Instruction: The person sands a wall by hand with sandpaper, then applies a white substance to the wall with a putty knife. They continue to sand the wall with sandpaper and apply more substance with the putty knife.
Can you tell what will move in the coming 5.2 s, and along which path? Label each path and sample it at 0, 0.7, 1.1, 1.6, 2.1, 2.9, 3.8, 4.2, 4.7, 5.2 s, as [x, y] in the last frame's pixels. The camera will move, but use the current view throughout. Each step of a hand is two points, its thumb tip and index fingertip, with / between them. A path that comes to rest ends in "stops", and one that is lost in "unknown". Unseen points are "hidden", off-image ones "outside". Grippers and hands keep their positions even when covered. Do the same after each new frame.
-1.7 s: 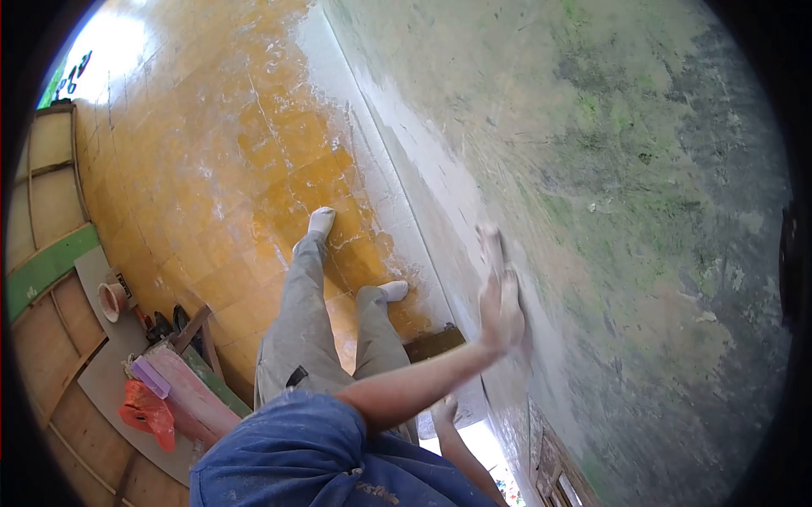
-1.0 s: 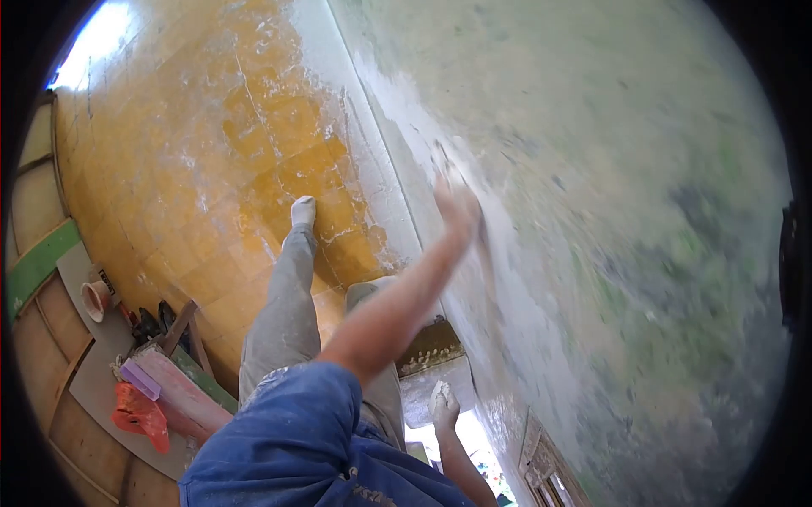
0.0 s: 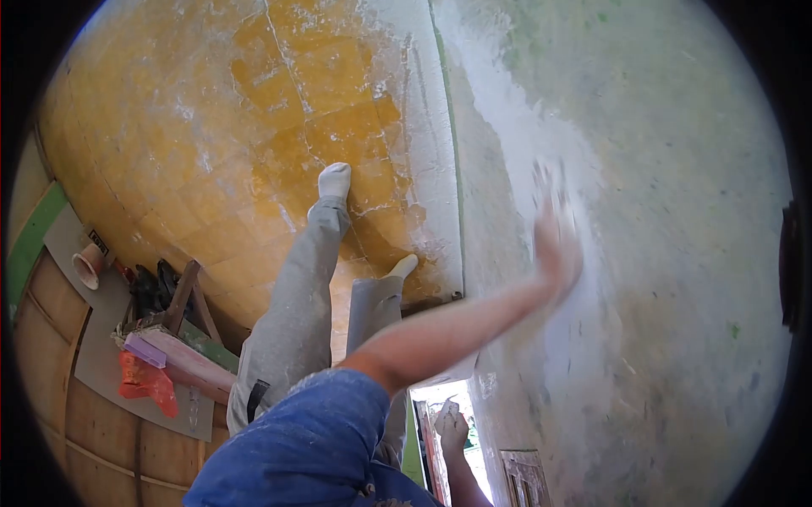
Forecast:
dusty sandpaper piece: [548, 184] [512, 124] [503, 113] [512, 132] [540, 224] [560, 336] [582, 344] [572, 362] [580, 447] [557, 387]
dusty sandpaper piece: [447, 414] [456, 413] [461, 406] [461, 404] [460, 403] [457, 410] [442, 414] [451, 409] [465, 411] [456, 414]
left hand: [561, 203]/[547, 166] [521, 129]/[525, 126] [508, 111]/[520, 126] [519, 142]/[522, 137] [548, 258]/[548, 234] [562, 349]/[564, 319] [580, 376]/[580, 350] [572, 385]/[576, 365] [580, 453]/[590, 442] [560, 407]/[564, 384]
right hand: [454, 412]/[445, 410] [465, 410]/[456, 405] [463, 407]/[459, 399] [464, 402]/[460, 398] [463, 401]/[460, 398] [459, 409]/[456, 405] [445, 414]/[443, 408] [453, 411]/[454, 400] [468, 412]/[469, 402] [458, 415]/[458, 406]

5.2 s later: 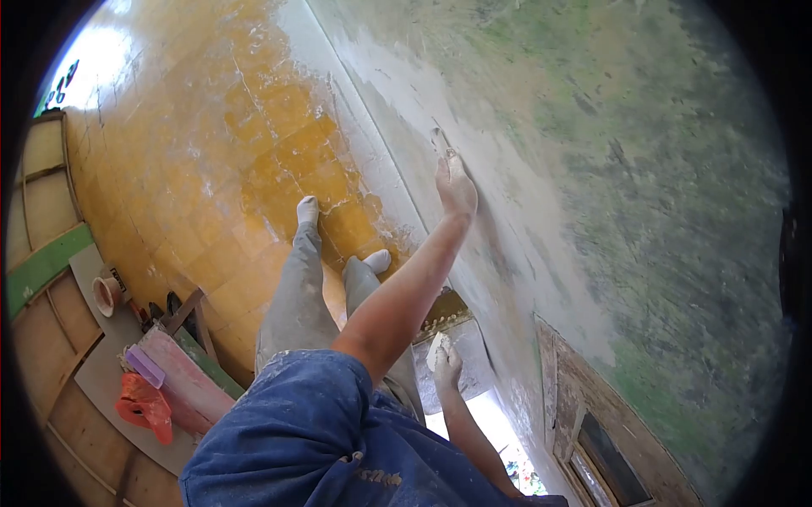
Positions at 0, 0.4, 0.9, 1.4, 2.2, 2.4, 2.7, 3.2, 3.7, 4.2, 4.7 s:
dusty sandpaper piece: [440, 143] [441, 150] [414, 111] [403, 106] [324, 61] [297, 133] [220, 145] [95, 76] hidden hidden hidden
dusty sandpaper piece: [439, 351] [439, 344] [427, 325] [413, 304] [391, 283] [417, 243] [481, 233] hidden hidden hidden hidden
left hand: [468, 167]/[466, 158] [450, 160]/[455, 156] [420, 118]/[421, 112] [411, 113]/[419, 110] [318, 52]/[340, 56] [290, 125]/[306, 117] [207, 134]/[226, 115] [85, 71]/[109, 52] unknown
right hand: [440, 349]/[439, 342] [443, 340]/[443, 333] [432, 321]/[432, 315] [415, 301]/[418, 295] [398, 278]/[404, 263] [435, 247]/[436, 229] [499, 238]/[501, 185] unknown

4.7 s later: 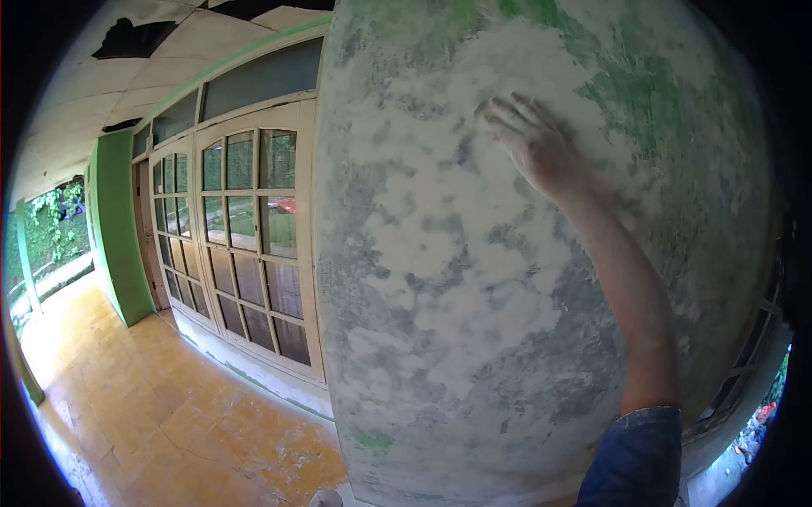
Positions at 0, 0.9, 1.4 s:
dusty sandpaper piece: [326, 499] [254, 489] [255, 481]
dusty sandpaper piece: [499, 119] [381, 248] [423, 219]
left hand: [322, 478]/[327, 483] [246, 483]/[259, 481] [249, 476]/[256, 471]
right hand: [506, 136]/[492, 122] [388, 249]/[375, 244] [425, 228]/[404, 207]

